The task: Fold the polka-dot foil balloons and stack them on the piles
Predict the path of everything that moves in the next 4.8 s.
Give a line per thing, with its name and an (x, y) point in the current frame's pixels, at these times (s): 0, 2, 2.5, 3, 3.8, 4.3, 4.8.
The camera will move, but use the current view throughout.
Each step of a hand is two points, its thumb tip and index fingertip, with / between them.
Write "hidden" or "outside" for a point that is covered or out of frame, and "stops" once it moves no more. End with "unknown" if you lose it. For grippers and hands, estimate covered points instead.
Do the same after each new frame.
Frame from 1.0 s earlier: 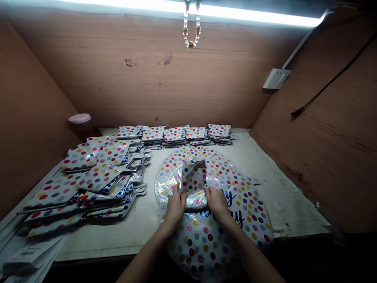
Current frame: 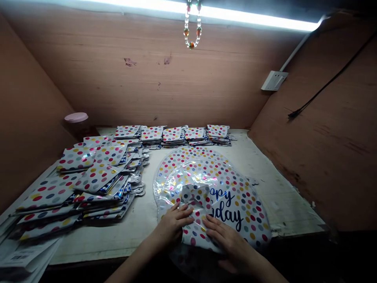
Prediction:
polka-dot foil balloon: (197, 219) (215, 131) (216, 130) stops
polka-dot foil balloon: (218, 208) (218, 208) (218, 208) (204, 204) (204, 204) (206, 189) (206, 184)
right hand: (220, 256)/(206, 233) (210, 133)/(210, 131) (209, 128)/(208, 126) (221, 229)/(212, 222) (233, 275)/(219, 262) (235, 214)/(232, 214) (239, 184)/(243, 193)

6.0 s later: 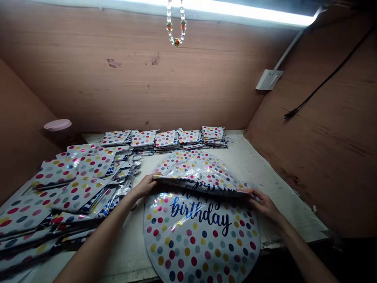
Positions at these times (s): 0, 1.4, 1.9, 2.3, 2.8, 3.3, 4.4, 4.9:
polka-dot foil balloon: (201, 186) (211, 230) (195, 201) (191, 196) (191, 203) (199, 212) (194, 187) (189, 135)
left hand: (159, 181)/(165, 180) (194, 208)/(205, 210) (178, 219)/(183, 221) (184, 208)/(188, 195) (188, 238)/(195, 208) (183, 214)/(184, 211) unknown

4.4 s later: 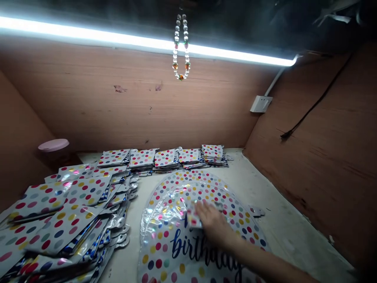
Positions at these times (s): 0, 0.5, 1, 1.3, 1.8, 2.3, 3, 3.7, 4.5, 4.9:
polka-dot foil balloon: (197, 215) (190, 155) stops
polka-dot foil balloon: (206, 244) (206, 244) (207, 254) (208, 253) (201, 253) (202, 231) (205, 217) (207, 198) (208, 197) (229, 269)
right hand: (204, 217)/(193, 201) (189, 164)/(188, 150) unknown

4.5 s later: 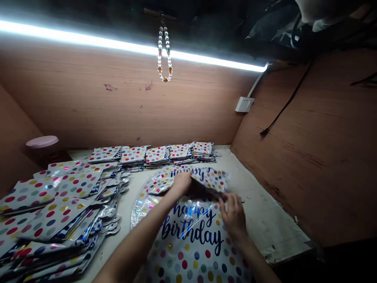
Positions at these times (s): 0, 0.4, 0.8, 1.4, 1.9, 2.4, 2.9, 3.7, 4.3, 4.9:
polka-dot foil balloon: (193, 187) (203, 236) (183, 250) (182, 257) (186, 250) (176, 215) (178, 222) (180, 243) (184, 224) (181, 218)
left hand: (190, 175)/(193, 171) (184, 216)/(197, 218) (171, 265)/(180, 254) (170, 200)/(169, 180) (167, 249)/(173, 245) (183, 230)/(185, 214) (187, 257)/(186, 218) (169, 275)/(179, 258) (183, 232)/(185, 215) (182, 234)/(185, 214)

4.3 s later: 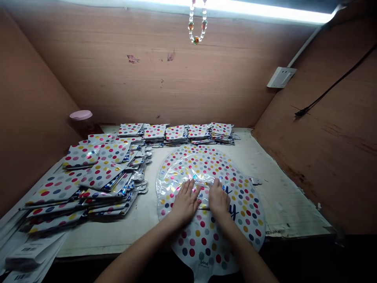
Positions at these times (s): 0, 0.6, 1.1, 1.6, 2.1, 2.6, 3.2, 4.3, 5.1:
polka-dot foil balloon: (201, 195) (198, 190) (153, 128) stops
polka-dot foil balloon: (214, 208) (214, 208) (214, 208) (212, 196) (210, 200) (207, 194) (205, 189) (210, 173) (228, 131)
left hand: (200, 201)/(202, 188) (199, 203)/(202, 188) (161, 132)/(157, 126) (186, 191)/(191, 174) (194, 254)/(202, 251) (191, 256)/(196, 247) (188, 205)/(190, 186) (174, 177)/(176, 176) (170, 123)/(170, 124)
right hand: (210, 186)/(210, 182) (201, 194)/(202, 180) (216, 209)/(210, 207) unknown

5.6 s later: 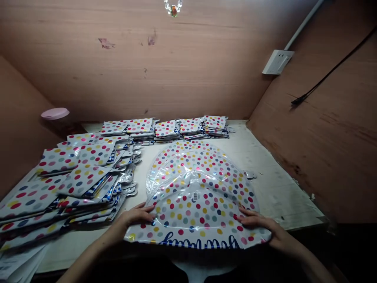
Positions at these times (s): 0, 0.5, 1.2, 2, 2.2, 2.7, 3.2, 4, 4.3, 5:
polka-dot foil balloon: (199, 216) (194, 191) (196, 222) (197, 210) (193, 198) (192, 198) (201, 205) (192, 225) (190, 201) (194, 192)
left hand: (147, 231)/(152, 223) (148, 194)/(149, 197) (139, 234)/(144, 225) (142, 211)/(143, 212) (146, 200)/(144, 197) (206, 236)/(201, 202) (182, 189)/(183, 174) (181, 244)/(192, 236) (176, 211)/(180, 202) (187, 203)/(192, 191)
right hand: (254, 238)/(244, 227) (241, 189)/(239, 182) (251, 224)/(250, 217) (247, 218)/(239, 215) (239, 199)/(238, 207) (241, 202)/(242, 200) (235, 260)/(215, 228) (216, 250)/(194, 231) unknown

